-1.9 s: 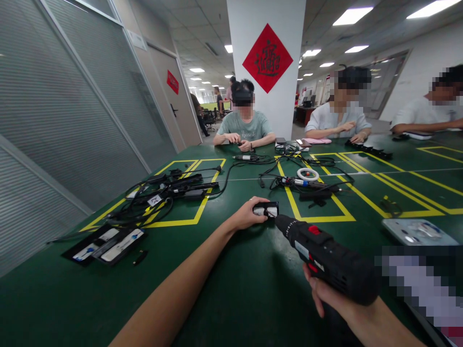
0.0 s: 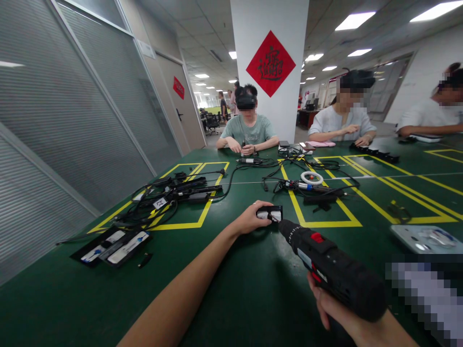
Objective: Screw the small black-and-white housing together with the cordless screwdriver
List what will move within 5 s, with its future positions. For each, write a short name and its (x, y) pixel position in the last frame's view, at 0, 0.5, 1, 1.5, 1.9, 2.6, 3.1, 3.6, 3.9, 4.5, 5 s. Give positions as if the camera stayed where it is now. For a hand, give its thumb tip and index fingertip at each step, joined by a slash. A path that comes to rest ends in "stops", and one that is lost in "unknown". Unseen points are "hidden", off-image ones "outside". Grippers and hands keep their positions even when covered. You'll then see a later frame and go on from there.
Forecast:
right hand: (306, 292)/(301, 270) (308, 285)/(310, 286) (308, 285)/(311, 287) (306, 287)/(309, 287) (307, 288)/(305, 277) (307, 285)/(311, 280) (306, 286)/(306, 274) (308, 284)/(311, 284) (307, 287)/(310, 286) (306, 288)/(302, 275) (309, 287)/(303, 281)

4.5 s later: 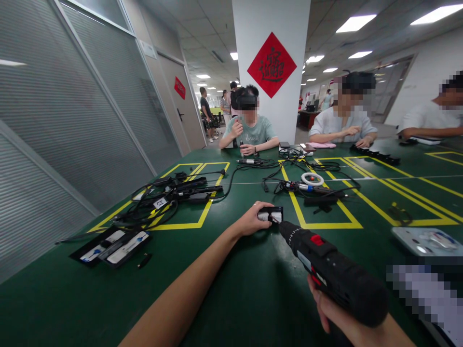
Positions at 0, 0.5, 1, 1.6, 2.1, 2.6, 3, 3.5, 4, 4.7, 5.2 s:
right hand: (308, 291)/(303, 277) (310, 289)/(304, 283) (308, 296)/(301, 268) (308, 291)/(306, 279) (309, 287)/(310, 288) (311, 287)/(313, 286) (310, 288)/(310, 288) (309, 287)/(309, 285) (308, 288)/(308, 288) (308, 287)/(308, 291) (310, 287)/(311, 286)

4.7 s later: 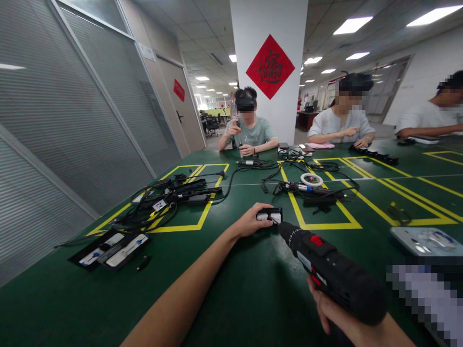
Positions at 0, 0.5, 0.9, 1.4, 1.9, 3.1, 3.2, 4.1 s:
right hand: (308, 289)/(307, 292) (309, 288)/(311, 287) (310, 288)/(309, 284) (309, 290)/(303, 283) (308, 288)/(312, 287) stops

